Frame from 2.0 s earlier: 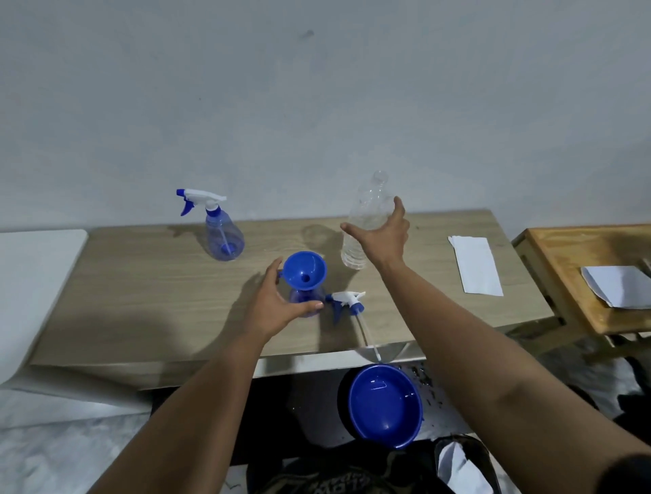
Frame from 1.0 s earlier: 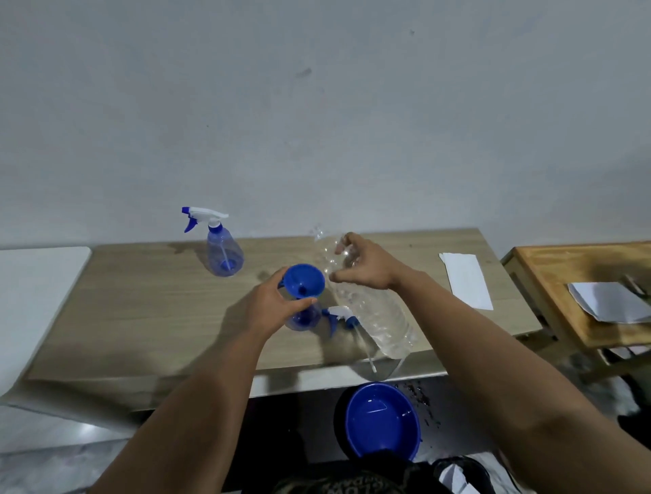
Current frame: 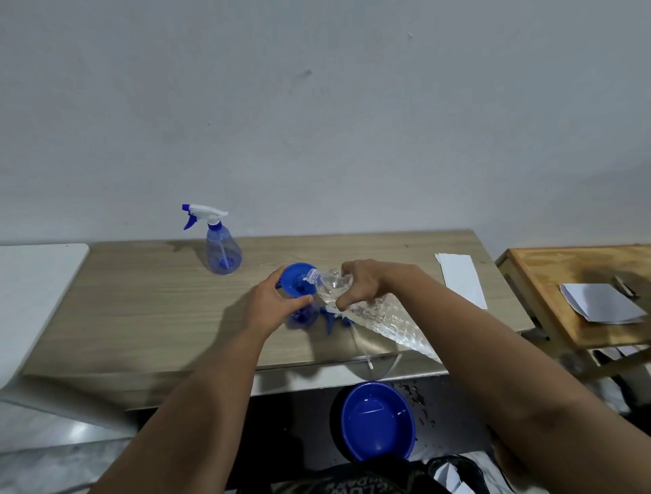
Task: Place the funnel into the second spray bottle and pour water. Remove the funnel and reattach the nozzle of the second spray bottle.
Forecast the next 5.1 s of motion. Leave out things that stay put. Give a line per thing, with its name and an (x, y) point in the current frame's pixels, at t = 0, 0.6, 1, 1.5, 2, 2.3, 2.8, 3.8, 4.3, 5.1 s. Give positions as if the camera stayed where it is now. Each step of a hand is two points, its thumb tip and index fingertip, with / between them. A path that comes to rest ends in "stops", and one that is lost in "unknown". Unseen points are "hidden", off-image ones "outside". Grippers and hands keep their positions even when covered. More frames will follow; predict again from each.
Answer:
clear plastic water bottle: (376, 314) (377, 317) (382, 252) (364, 228) stops
blue funnel: (298, 280) (298, 280) (298, 280) (298, 280) (298, 280) (300, 278) (289, 284) (321, 267) (309, 267) (309, 267)
white and blue spray nozzle: (336, 317) (336, 317) (336, 317) (336, 317) (336, 317) (336, 317) (336, 317) (336, 317) (328, 312) (320, 229)
left hand: (313, 300)/(300, 272) (316, 300)/(294, 267) (312, 317)/(284, 281) (308, 314)/(303, 303) (310, 309)/(303, 302) (302, 313)/(299, 301) (306, 311)/(298, 305) (307, 316)/(300, 299) (301, 316)/(298, 299) (306, 320)/(300, 306)
right hand: (340, 307)/(344, 280) (349, 301)/(350, 274) (369, 238)/(387, 215) (349, 222)/(376, 203) (366, 279)/(376, 259) (288, 297)/(301, 249) (290, 305)/(285, 266) (311, 278)/(331, 267) (324, 280)/(326, 274) (314, 246)/(314, 239)

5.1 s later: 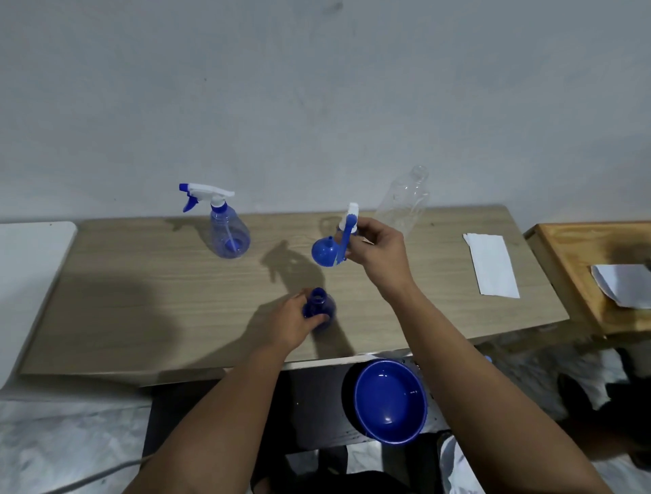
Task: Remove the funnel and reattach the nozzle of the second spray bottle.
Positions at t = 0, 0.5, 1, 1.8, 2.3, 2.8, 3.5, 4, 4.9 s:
dark blue round spray bottle: (319, 309) (319, 319) (318, 317) (316, 321) (317, 323) (318, 322) stops
white and blue spray nozzle: (350, 221) (312, 294) (318, 296) (318, 303) (312, 312) (313, 303) (311, 307) stops
left hand: (329, 319)/(321, 301) (314, 320)/(317, 306) (310, 317)/(318, 300) (311, 311)/(317, 293) (307, 321)/(315, 307) (312, 320)/(310, 311) (307, 315)/(308, 306) (309, 323)/(304, 318) (312, 324)/(309, 322)
right hand: (342, 240)/(341, 231) (321, 308)/(315, 290) (318, 313)/(326, 299) (322, 315)/(327, 293) (320, 314)/(317, 285) (311, 309)/(330, 302) (315, 308)/(317, 296) (312, 309)/(322, 296) (314, 306)/(317, 293)

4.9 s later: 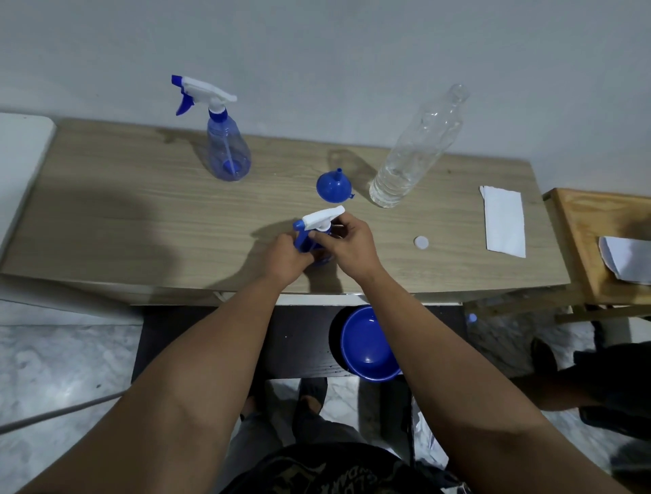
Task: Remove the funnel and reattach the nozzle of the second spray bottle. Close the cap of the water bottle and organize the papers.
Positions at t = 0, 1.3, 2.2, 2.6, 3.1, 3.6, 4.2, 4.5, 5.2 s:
dark blue round spray bottle: (321, 253) (281, 309) (276, 311) (240, 264) (153, 168) (143, 149) stops
white and blue spray nozzle: (319, 221) (226, 254) (219, 252) (181, 198) (62, 77) (96, 93) (101, 97) stops
left hand: (312, 257)/(309, 254) (183, 262)/(151, 247) (171, 255)/(141, 239) (201, 270)/(167, 224) (156, 185)/(135, 153) (125, 153)/(127, 147) (127, 176)/(118, 159) (171, 190)/(166, 176) (433, 180)/(399, 117)
right hand: (316, 237)/(321, 225) (205, 261)/(226, 274) (200, 256)/(226, 272) (167, 205)/(194, 227) (31, 73)/(67, 107) (108, 133)/(120, 131) (131, 154)/(146, 138) (204, 196)/(216, 181) (427, 241)/(432, 224)

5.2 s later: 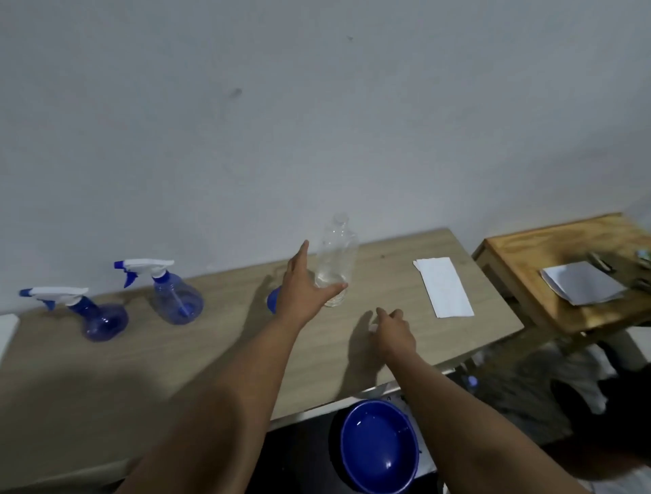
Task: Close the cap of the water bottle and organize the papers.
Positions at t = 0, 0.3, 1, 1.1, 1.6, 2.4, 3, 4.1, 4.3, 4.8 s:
clear plastic water bottle: (336, 260) (337, 259) (337, 257) (336, 256) (340, 257) (342, 261) (342, 259) (303, 226) (303, 232) (303, 232)
blue funnel: (274, 300) (274, 300) (274, 300) (274, 300) (274, 300) (274, 300) (299, 295) (279, 271) stops
white bottle cap: (373, 327) (372, 328) (345, 217) (342, 216) (346, 217) (349, 222) (349, 218) (302, 187) stops
left hand: (347, 285)/(307, 242) (364, 264)/(322, 225) (353, 259)/(321, 227) (352, 259)/(320, 225) (352, 258)/(322, 224) (353, 257)/(321, 225) (328, 297)/(291, 265) (288, 286)/(267, 266) (334, 294)/(324, 275) (447, 293)/(434, 273)
right hand: (376, 329)/(377, 311) (373, 327)/(373, 324) (345, 222)/(336, 207) (340, 222)/(333, 209) (339, 223)/(335, 212) (332, 221)/(352, 220) (324, 255)/(351, 228) (296, 273)/(325, 242) (347, 281)/(365, 258) (484, 318)/(486, 311)

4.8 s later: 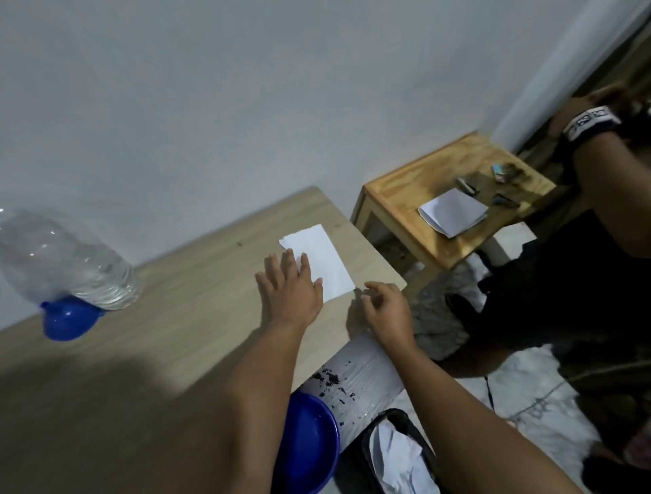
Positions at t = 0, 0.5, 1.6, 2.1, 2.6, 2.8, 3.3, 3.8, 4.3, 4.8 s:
stack of white paper tissues: (319, 261) (319, 261) (320, 264) (317, 257) (303, 262) (301, 267) (293, 272) stops
white paper tissue sheet: hidden hidden (304, 253) (278, 265) (259, 287) (234, 298) (135, 356) outside outside outside
left hand: (319, 278)/(302, 255) (321, 283)/(300, 261) (285, 239)/(294, 245) (266, 256)/(274, 265) (223, 268)/(239, 281) (199, 279)/(213, 292) (101, 335)/(107, 347) outside unknown
right hand: (364, 295)/(366, 284) (340, 280)/(339, 279) (342, 270)/(337, 270) (290, 312)/(307, 264) (335, 290)/(326, 287) (310, 314)/(309, 291) (147, 322)/(166, 337) outside outside outside

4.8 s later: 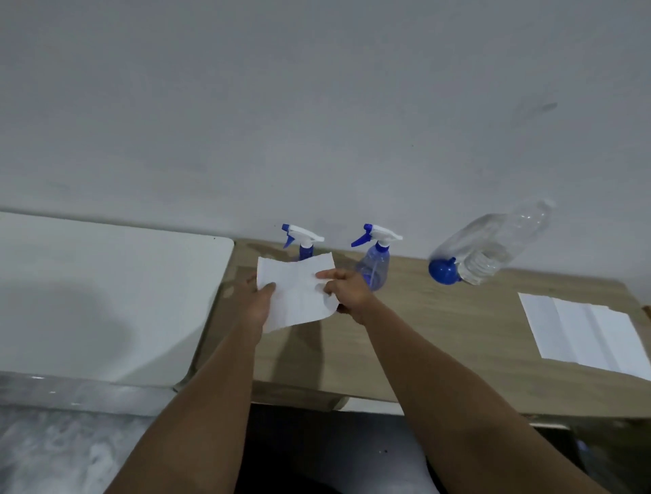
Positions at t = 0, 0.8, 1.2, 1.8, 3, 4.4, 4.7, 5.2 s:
white paper tissue sheet: (296, 291) (286, 315) (300, 315) (371, 326) (493, 329) (285, 318) (245, 335) (334, 375)
left hand: (276, 282)/(265, 279) (278, 314)/(270, 294) (294, 314)/(283, 294) (369, 326)/(355, 304) (491, 331)/(478, 309) (274, 319)/(265, 301) (233, 341)/(221, 326) (326, 376)/(317, 358)
right hand: (327, 292)/(316, 278) (290, 312)/(299, 287) (302, 316)/(316, 289) (377, 326)/(386, 303) (502, 329)/(507, 310) (293, 315)/(303, 295) (254, 331)/(262, 310) (341, 380)/(345, 356)

